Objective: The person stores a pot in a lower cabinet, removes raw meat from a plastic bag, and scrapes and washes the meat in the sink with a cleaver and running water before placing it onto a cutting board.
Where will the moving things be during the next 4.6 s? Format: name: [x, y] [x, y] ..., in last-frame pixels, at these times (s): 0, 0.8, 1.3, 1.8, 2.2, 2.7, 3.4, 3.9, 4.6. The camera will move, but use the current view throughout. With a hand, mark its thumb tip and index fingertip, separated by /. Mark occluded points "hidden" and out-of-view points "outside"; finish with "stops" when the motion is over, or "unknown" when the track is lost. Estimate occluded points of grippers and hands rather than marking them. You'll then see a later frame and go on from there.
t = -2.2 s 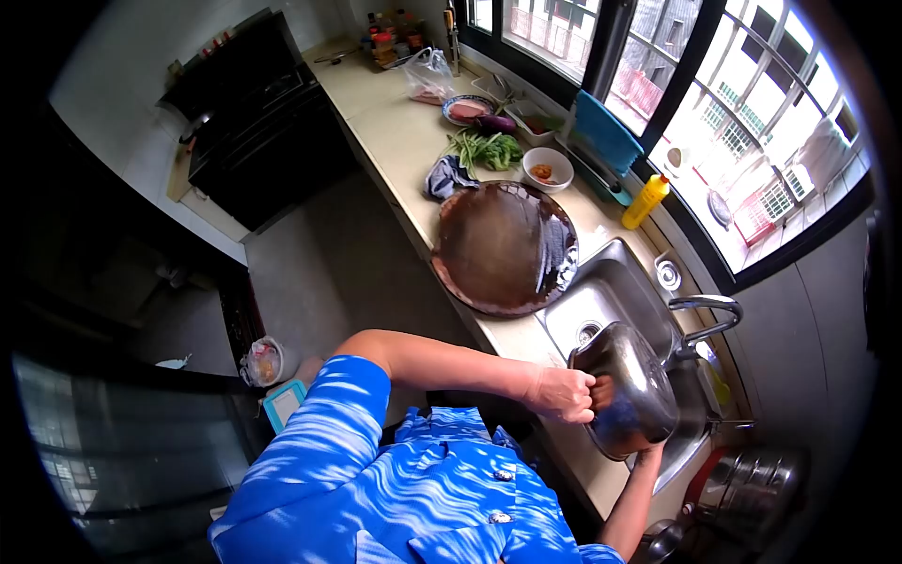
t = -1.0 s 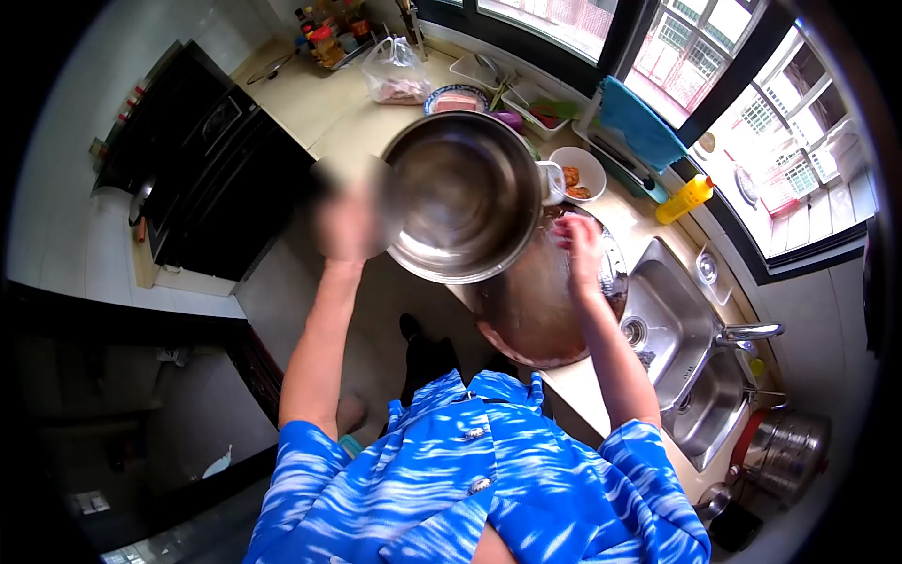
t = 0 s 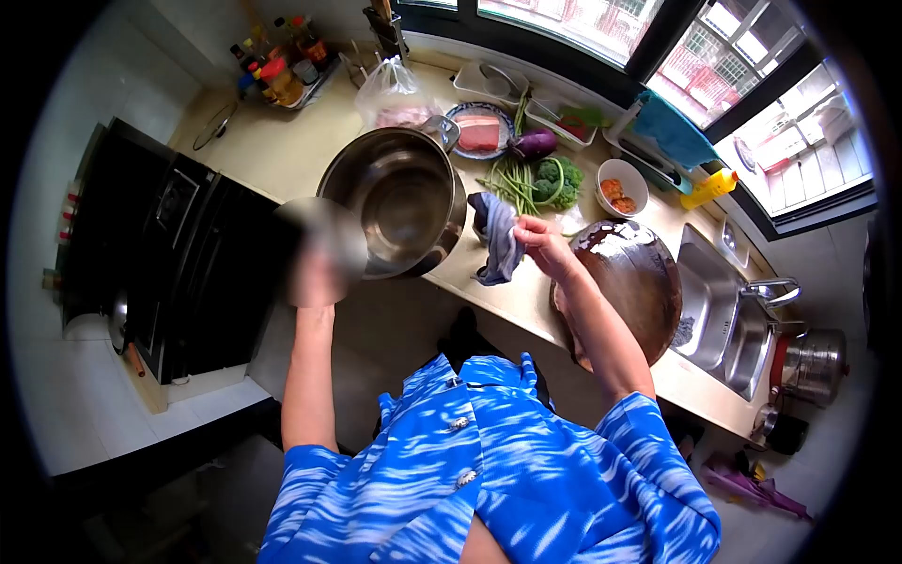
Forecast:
stainless steel pot: [393, 203] [369, 175] [374, 165] [368, 169] [392, 171] [397, 192] [374, 181] [376, 207] [357, 185]
grey and navy cloth: [496, 237] [482, 208] [462, 215] [487, 218] [490, 202] [482, 169] [445, 233] [441, 219] [436, 202]
left hand: [318, 235]/[323, 247] [300, 206]/[296, 218] [296, 189]/[302, 203] [310, 204]/[302, 210] [332, 209]/[320, 217] [326, 213]/[313, 223] [324, 219]/[320, 225] [317, 222]/[313, 224] [317, 201]/[318, 205]
right hand: [515, 229]/[522, 237] [468, 207]/[464, 193] [457, 209]/[462, 198] [462, 200]/[474, 187] [463, 195]/[459, 198] [434, 152]/[429, 136] [405, 233]/[419, 195] [366, 239]/[377, 210] [421, 196]/[428, 172]

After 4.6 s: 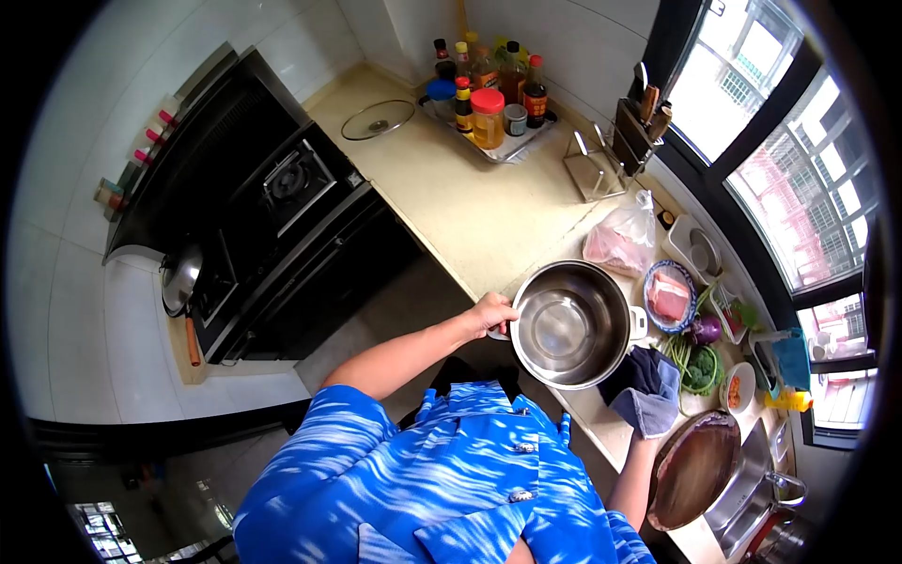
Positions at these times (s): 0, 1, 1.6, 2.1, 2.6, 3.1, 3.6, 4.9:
grey and navy cloth: [644, 391] [565, 414] [637, 422] [631, 403] stops
glass lid with red knob: [378, 120] [380, 124] [425, 157] [562, 270] [603, 369] [576, 312] stops
left hand: [519, 316]/[518, 318] [374, 136]/[373, 138] [391, 180]/[403, 159] [496, 252]/[537, 245] [553, 332]/[572, 342] [505, 309]/[505, 304] [507, 316]/[506, 316] [504, 310]/[515, 307]
right hand: [636, 380]/[649, 358] [544, 389]/[568, 377] [640, 399]/[645, 396] [637, 345]/[606, 329] [637, 366]/[617, 352] [587, 299]/[602, 305] [573, 299]/[589, 300] [542, 425]/[544, 422]

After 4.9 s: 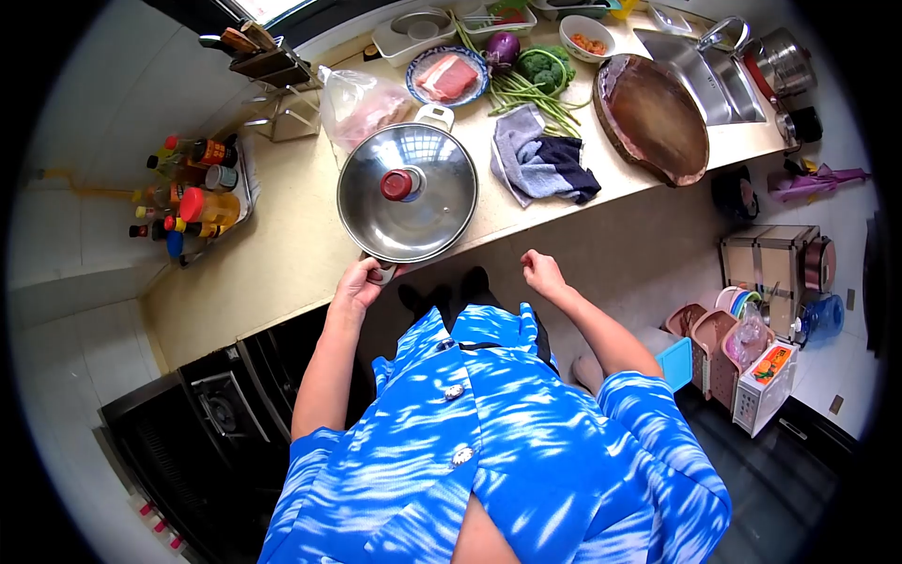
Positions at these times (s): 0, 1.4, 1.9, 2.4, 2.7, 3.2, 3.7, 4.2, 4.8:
stainless steel pot: [407, 193] [477, 253] [536, 300] [536, 315] [553, 326] [568, 257] [547, 212] [556, 188] hidden
glass lid with red knob: [406, 190] [461, 253] [512, 309] [512, 323] [529, 334] [563, 256] [548, 212] [558, 189] hidden
white cabinet door: hidden [584, 218] [584, 218] [595, 213] [624, 236] [648, 252] [642, 246] [638, 244] [594, 219]
white cabinet door: hidden [515, 264] [506, 230] [446, 246] [446, 246] [446, 246] [446, 246] [446, 246] hidden
left hand: [381, 266]/[384, 252] [406, 311]/[409, 298] [478, 357]/[480, 348] [480, 362]/[482, 353] [496, 364]/[498, 354] [536, 285]/[537, 278] [525, 228]/[526, 228] [525, 196]/[530, 198] [524, 303]/[518, 295]
right hand: [525, 263]/[524, 259] [540, 287]/[537, 267] [548, 251]/[561, 234] [565, 244]/[561, 229] [599, 286]/[599, 275] [646, 304]/[650, 294] [639, 300]/[643, 300] [634, 298]/[637, 297] [567, 265]/[572, 246]

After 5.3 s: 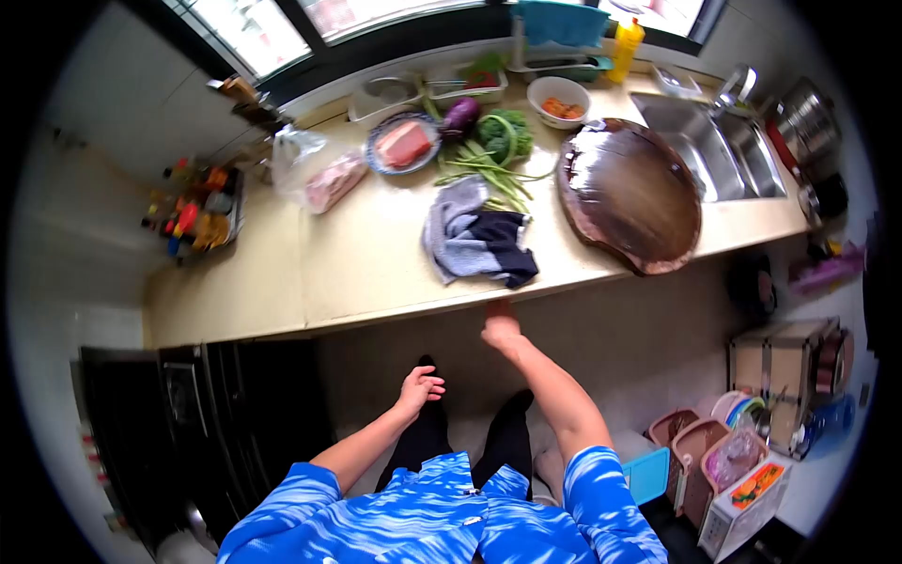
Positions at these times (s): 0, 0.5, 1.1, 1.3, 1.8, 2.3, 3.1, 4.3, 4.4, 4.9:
clear plastic bag: [317, 169] [317, 169] [330, 201] [330, 242] [351, 286] [380, 271] [364, 277] [360, 268] [367, 267] [384, 250]
slab of raw pork belly: [335, 182] [335, 182] [333, 214] [329, 233] [348, 274] [347, 265] [335, 252] [325, 249] [321, 246] [310, 235]
left hand: [430, 383]/[433, 367] [327, 287]/[324, 258] [332, 247]/[341, 244] [340, 290]/[346, 282] [325, 299]/[322, 296] [351, 283]/[344, 236] [324, 273]/[335, 240] [292, 226]/[315, 217] [289, 222]/[308, 213] [270, 219]/[297, 207]
right hand: [485, 331]/[493, 300] [486, 347]/[489, 337] [382, 319]/[375, 316] [336, 285]/[323, 282] [376, 291]/[375, 289] [394, 255]/[392, 235] [372, 265]/[361, 258] [371, 253]/[374, 248] [372, 260]/[371, 253] [425, 237]/[416, 235]

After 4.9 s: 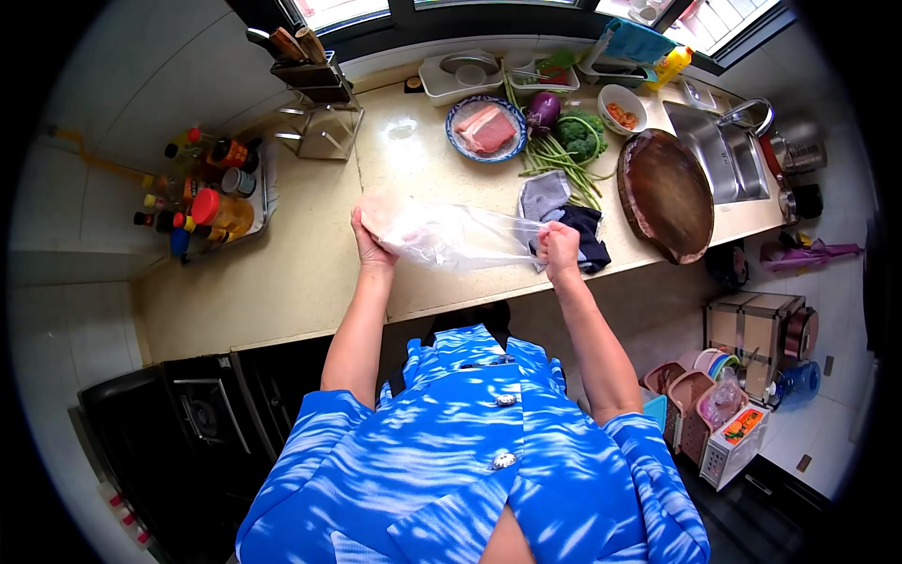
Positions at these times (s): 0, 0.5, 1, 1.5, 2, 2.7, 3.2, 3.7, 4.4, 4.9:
clear plastic bag: [462, 235] [493, 235] [477, 265] stops
slab of raw pork belly: [390, 223] [396, 238] [432, 238] [528, 240] [661, 271] [742, 284] [760, 226] [734, 180] [725, 175] [719, 170]
steel wool scourer: hidden hidden hidden hidden [697, 180] [697, 180] [697, 180] [697, 180] [701, 179] [729, 175]
left hand: [356, 208]/[381, 192] [366, 214]/[406, 210] [394, 205]/[430, 205] [518, 225]/[529, 224] [634, 254]/[639, 245] [733, 255]/[727, 247] [752, 208]/[751, 220] [738, 178]/[731, 174] [728, 173]/[719, 170] [724, 166]/[714, 164]
right hand: [543, 236]/[541, 235] [564, 218]/[559, 212] [473, 246]/[491, 197] [527, 277]/[530, 219] [669, 292]/[659, 263] [749, 297]/[741, 284] [762, 234]/[761, 221] [741, 177]/[737, 170] [706, 177]/[703, 173] [735, 171]/[738, 172]

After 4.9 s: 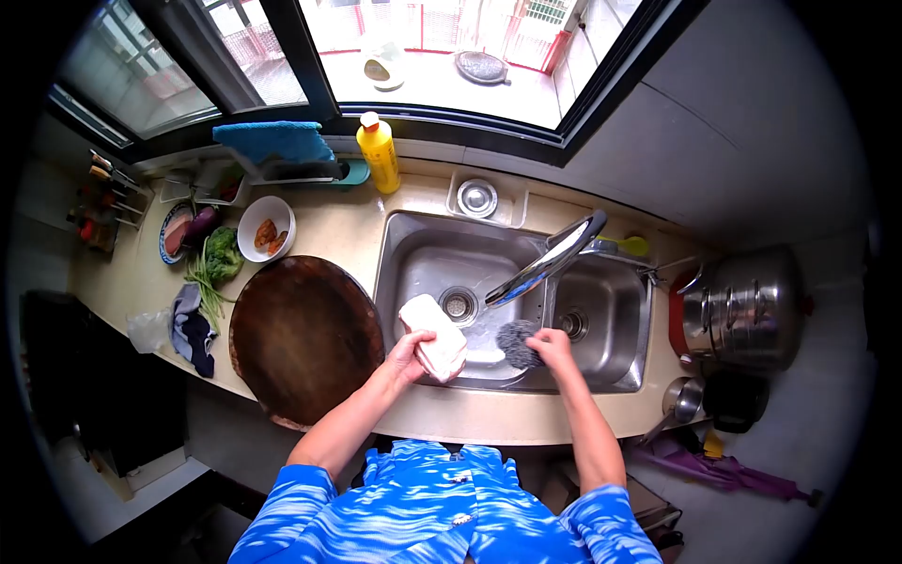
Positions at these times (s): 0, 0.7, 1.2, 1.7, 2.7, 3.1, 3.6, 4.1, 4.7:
slab of raw pork belly: [433, 337] [444, 344] [441, 346] [439, 338] [442, 336] [446, 338] [444, 337] [442, 331] [462, 301]
steel wool scourer: [519, 343] [509, 82] [468, 78] [468, 78] hidden hidden hidden hidden hidden
round metal sink strainer: [476, 197] [476, 197] [476, 197] [476, 197] [474, 189] [454, 235] [459, 303] [455, 301] [445, 301]
right hand: [529, 340]/[535, 344] [516, 64]/[514, 67] [548, 52]/[550, 44] [523, 252]/[523, 253] [488, 185]/[500, 185] [475, 226]/[483, 221] [470, 297]/[475, 291] [460, 311]/[454, 305] [590, 272]/[591, 265]

